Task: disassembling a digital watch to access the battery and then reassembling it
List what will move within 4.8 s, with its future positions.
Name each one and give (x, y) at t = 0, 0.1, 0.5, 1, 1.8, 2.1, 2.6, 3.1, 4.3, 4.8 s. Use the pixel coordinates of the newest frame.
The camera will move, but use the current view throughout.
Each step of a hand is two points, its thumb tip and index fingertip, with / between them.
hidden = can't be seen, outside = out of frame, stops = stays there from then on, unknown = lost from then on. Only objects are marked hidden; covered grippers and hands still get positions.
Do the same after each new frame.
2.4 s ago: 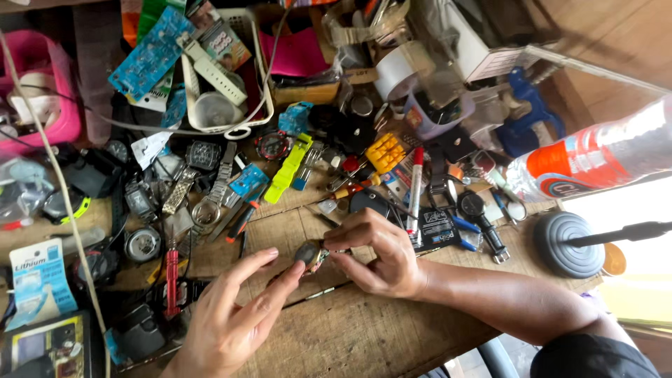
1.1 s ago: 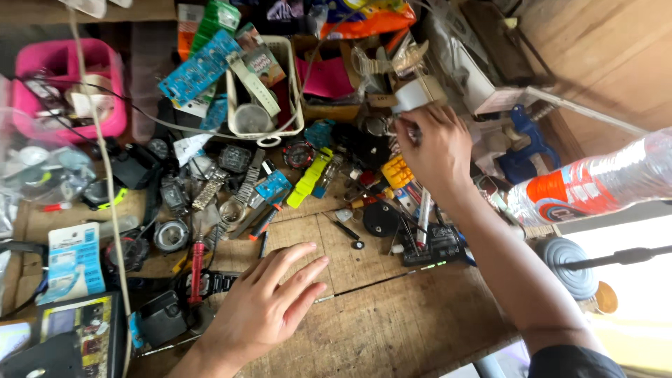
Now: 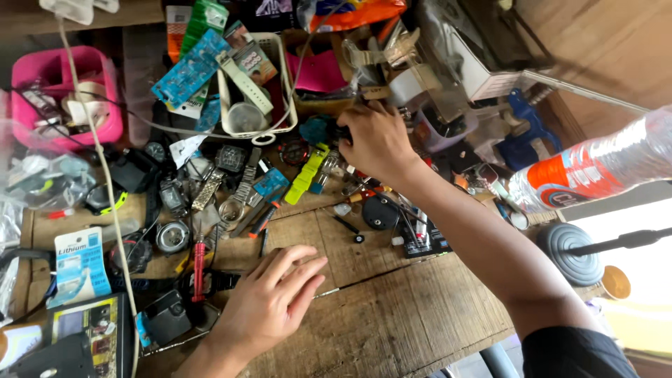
black digital watch case: (346, 133) (347, 132) (304, 244) (307, 267) (307, 262) stops
small thin black tool: (346, 225) (346, 225) (346, 225) (346, 225) (353, 235) (345, 244) (330, 260) hidden hidden hidden
left hand: (319, 277)/(323, 259) (320, 278)/(324, 261) (314, 271)/(281, 233) (322, 279)/(310, 241) (322, 284)/(305, 258) stops
right hand: (342, 143)/(339, 122) (343, 136)/(341, 123) (323, 236)/(317, 223) (351, 220)/(348, 213) (347, 235)/(347, 228) (346, 250)/(335, 242) (333, 262)/(325, 246) (331, 264)/(319, 249) (323, 279)/(318, 260) (328, 276)/(320, 262)

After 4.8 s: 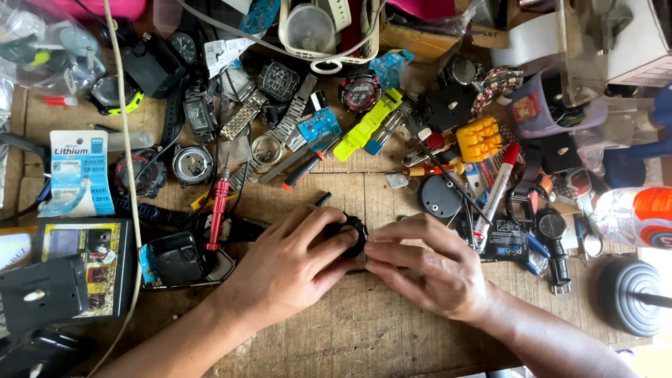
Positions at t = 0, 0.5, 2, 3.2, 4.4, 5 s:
right hand: (374, 264)/(372, 248) (372, 265)/(378, 248) (389, 247)/(380, 232) (369, 262)/(368, 250) (364, 278)/(359, 269) (368, 279)/(358, 271)

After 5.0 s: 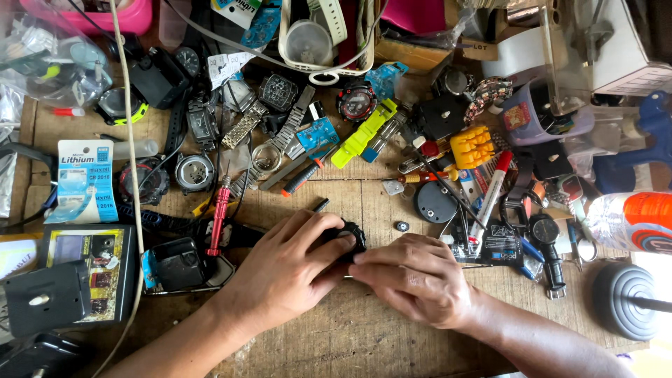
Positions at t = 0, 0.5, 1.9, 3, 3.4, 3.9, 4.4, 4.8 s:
short black tube: (321, 205) (321, 205) (321, 205) (320, 199) (315, 197) (313, 192) stops
left hand: (349, 268)/(350, 242) (350, 270)/(351, 242) (349, 263)/(359, 236) (333, 266)/(362, 235) (340, 257)/(357, 238) (345, 256)/(357, 235) (346, 260)/(358, 233) (338, 255)/(355, 233)
right hand: (364, 282)/(355, 274) (367, 272)/(363, 261) (371, 280)/(352, 270) (395, 240)/(393, 228) (394, 238)/(390, 226) (391, 242)/(387, 231) (391, 244)/(386, 233) (388, 247)/(386, 237)

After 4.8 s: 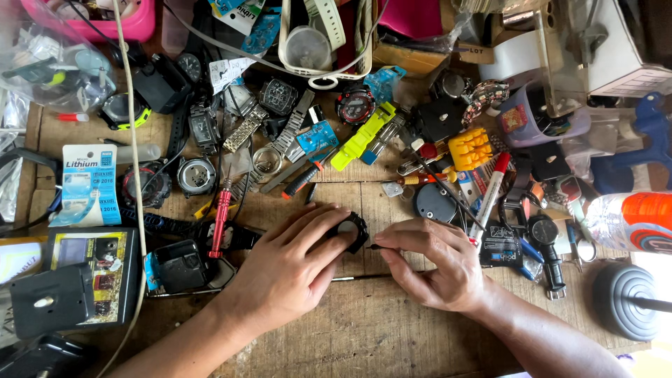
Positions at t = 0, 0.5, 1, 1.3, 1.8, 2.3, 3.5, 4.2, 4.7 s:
right hand: (387, 249)/(385, 239) (386, 252)/(384, 240) (392, 245)/(389, 231) (389, 247)/(388, 233) (380, 253)/(380, 239) (379, 252)/(379, 242) (358, 270)/(358, 259) (372, 263)/(357, 250) (373, 265)/(359, 253)

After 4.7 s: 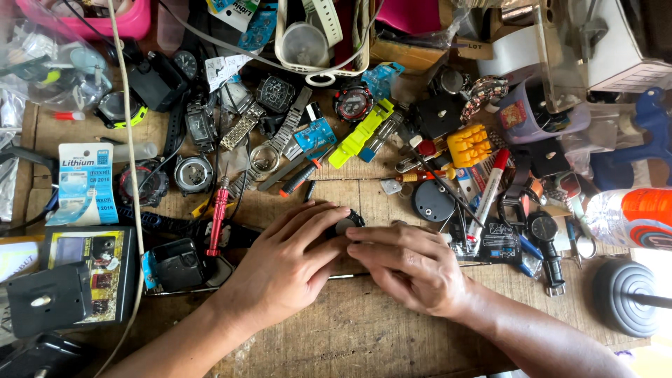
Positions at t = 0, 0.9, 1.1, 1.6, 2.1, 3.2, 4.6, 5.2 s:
right hand: (371, 262)/(357, 250) (370, 245)/(364, 235) (364, 252)/(367, 241) (368, 247)/(361, 226) (358, 265)/(353, 253) (364, 253)/(357, 247) (366, 262)/(353, 255) (359, 267)/(349, 258)

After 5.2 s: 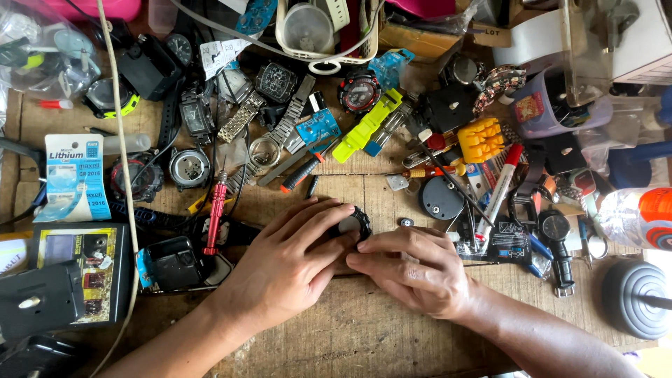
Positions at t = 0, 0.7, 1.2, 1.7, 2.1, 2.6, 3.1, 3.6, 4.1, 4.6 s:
small thin black tool: hidden hidden (388, 235) (372, 241) hidden hidden hidden hidden hidden hidden
left hand: (343, 258)/(354, 237) (337, 260)/(355, 241) (331, 251)/(354, 238) (346, 252)/(355, 234) (349, 256)/(355, 232) (351, 255)/(356, 231) (349, 256)/(357, 232) (348, 256)/(358, 234) (346, 254)/(356, 235) (350, 259)/(356, 235)
right hand: (363, 269)/(353, 259) (376, 262)/(355, 249) (392, 243)/(396, 223) (380, 249)/(383, 232) (371, 257)/(375, 242) (381, 252)/(368, 250) (371, 263)/(369, 259) (372, 260)/(367, 253) (375, 256)/(370, 249) (382, 260)/(374, 253)

